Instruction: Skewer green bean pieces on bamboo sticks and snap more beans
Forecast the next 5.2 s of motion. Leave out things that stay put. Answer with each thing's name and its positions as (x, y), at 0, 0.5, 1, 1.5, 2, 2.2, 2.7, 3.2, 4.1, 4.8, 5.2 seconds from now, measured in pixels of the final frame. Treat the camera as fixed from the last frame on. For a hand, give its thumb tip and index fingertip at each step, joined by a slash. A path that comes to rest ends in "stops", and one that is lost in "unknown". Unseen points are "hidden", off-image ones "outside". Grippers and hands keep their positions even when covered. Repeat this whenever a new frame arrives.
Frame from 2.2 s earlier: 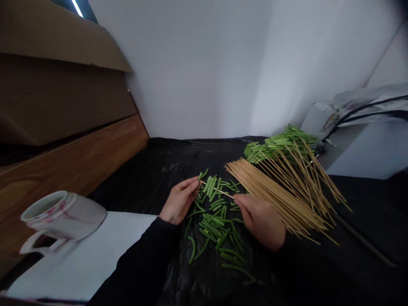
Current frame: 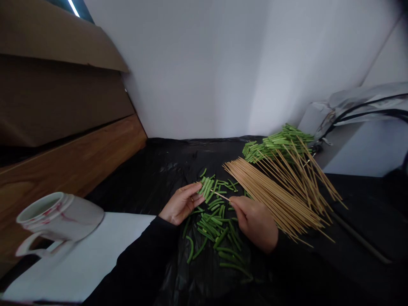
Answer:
bamboo skewer with green beans: (222, 196) (231, 182) (232, 182) (232, 182) (232, 182) (232, 182) (228, 184) (222, 193) stops
green bean piece: (203, 184) (212, 170) (213, 169) (213, 169) (213, 168) (213, 168) (209, 171) (203, 182) stops
green bean piece: hidden hidden hidden hidden hidden (223, 215) (200, 178) (195, 178) (197, 178) (199, 180) (199, 182)
left hand: (203, 186)/(201, 185) (213, 197)/(211, 193) (215, 210)/(218, 209) (220, 211)/(221, 210) (238, 233)/(241, 229) (229, 217)/(227, 216) (201, 184)/(204, 181) (194, 180)/(197, 175) (197, 181)/(197, 177) stops
right hand: (235, 204)/(228, 205) (244, 192)/(238, 191) (245, 192)/(239, 190) (245, 191)/(238, 190) (244, 191)/(238, 189) (244, 191)/(238, 189) (241, 195)/(236, 192) (236, 202)/(229, 200) (235, 202)/(229, 202) stops

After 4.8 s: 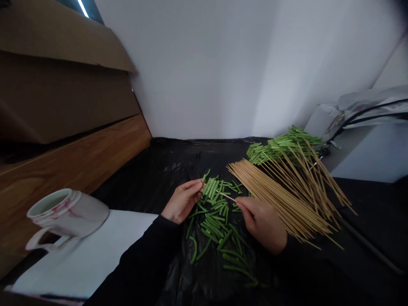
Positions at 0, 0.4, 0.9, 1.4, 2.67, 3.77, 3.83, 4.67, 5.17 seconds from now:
bamboo skewer with green beans: (226, 196) (226, 197) (226, 196) (227, 195) (225, 176) (288, 169) (288, 169) hidden hidden
green bean piece: (207, 186) (207, 185) (208, 185) (208, 184) (190, 160) hidden hidden hidden hidden
green bean piece: (204, 180) (204, 183) (205, 184) (206, 183) (188, 159) hidden hidden hidden hidden
left hand: (204, 184)/(204, 181) (203, 182)/(203, 180) (204, 183)/(206, 182) (206, 184)/(205, 182) (183, 172)/(181, 170) (194, 179)/(194, 173) (195, 179)/(195, 174) (203, 183)/(204, 179) (203, 183)/(204, 179)
right hand: (241, 205)/(233, 205) (239, 204)/(232, 206) (239, 204)/(232, 205) (239, 204)/(232, 204) (256, 191)/(247, 187) (298, 181)/(292, 175) (295, 179)/(291, 175) (267, 192)/(268, 196) (269, 192)/(268, 196)

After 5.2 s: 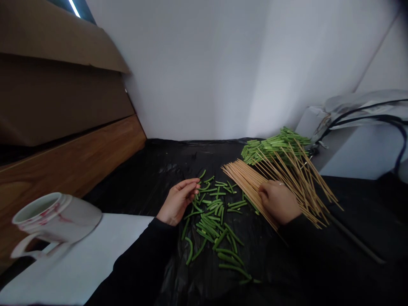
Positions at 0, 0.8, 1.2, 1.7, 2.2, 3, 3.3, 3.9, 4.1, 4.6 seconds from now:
right hand: (263, 192)/(262, 195) (262, 191)/(263, 193) (260, 194)/(262, 198) (260, 195)/(262, 199) (259, 196)/(261, 200) (255, 198)/(257, 203) (260, 197)/(261, 199) (261, 196)/(263, 200) (260, 196)/(262, 200) (263, 193)/(264, 193)

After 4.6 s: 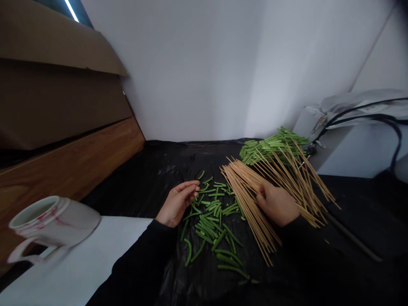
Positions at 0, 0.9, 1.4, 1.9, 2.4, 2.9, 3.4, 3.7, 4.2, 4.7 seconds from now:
bamboo skewer: (256, 182) (269, 168) (300, 162) (297, 185) (294, 185) (241, 190) (229, 197) (229, 197) (229, 198) (228, 201)
green bean piece: hidden hidden hidden hidden (210, 215) (203, 183) (203, 185) (203, 185) (203, 185) (206, 188)
left hand: (198, 186)/(199, 182) (198, 186)/(199, 183) (201, 187)/(201, 184) (219, 218)/(220, 216) (212, 219)/(213, 219) (203, 189)/(203, 185) (202, 190)/(203, 184) (202, 191)/(203, 185) (202, 190)/(203, 185) (205, 193)/(205, 189)
right hand: (262, 193)/(262, 193) (268, 176)/(267, 168) (261, 184)/(255, 177) (258, 186)/(255, 183) (261, 186)/(259, 187) (248, 198)/(239, 190) (244, 204)/(231, 194) (244, 205)/(231, 195) (243, 205)/(231, 196) (239, 206)/(230, 203)

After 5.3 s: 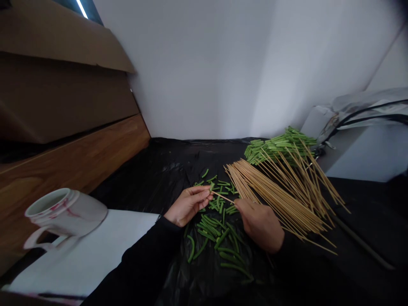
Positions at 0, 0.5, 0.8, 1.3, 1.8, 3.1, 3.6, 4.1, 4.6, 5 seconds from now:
bamboo skewer: (232, 202) (233, 199) (232, 201) (233, 201) (232, 201) (231, 203) (231, 204) (234, 197) (241, 191) (239, 193)
green bean piece: (211, 188) (211, 186) (212, 187) (214, 188) (216, 188) (220, 193) (225, 196) (229, 193) (235, 189) (234, 191)
left hand: (211, 192)/(211, 188) (211, 190)/(212, 187) (213, 191)/(213, 189) (215, 192)/(215, 190) (216, 193)/(217, 193) (221, 197)/(221, 198) (226, 202)/(226, 204) (219, 199)/(219, 195) (201, 198)/(202, 199) (195, 203)/(205, 203)
right hand: (241, 207)/(235, 210) (240, 204)/(235, 205) (239, 205)/(235, 210) (238, 205)/(235, 210) (237, 204)/(235, 211) (236, 206)/(235, 214) (235, 207)/(235, 214) (239, 201)/(239, 208) (244, 197)/(244, 201) (244, 197)/(243, 202)

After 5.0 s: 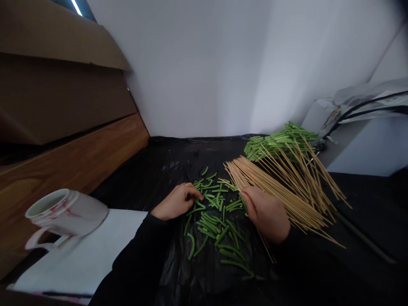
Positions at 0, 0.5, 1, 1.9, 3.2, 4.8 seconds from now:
bamboo skewer: (239, 190) (239, 190) (242, 191) (259, 192) stops
green bean piece: (233, 188) (234, 188) (236, 187) (253, 186) stops
pile of green bean pieces: (214, 219) (214, 219) (214, 219) (220, 223) (216, 207) (215, 197)
left hand: (195, 201)/(205, 201) (201, 187)/(203, 187) (212, 193)/(215, 192) (233, 203)/(238, 201) (230, 243)/(247, 233) (209, 208)/(210, 183)
right hand: (243, 194)/(242, 199) (243, 195)/(240, 197) (242, 195)/(243, 197) (257, 191)/(261, 191) stops

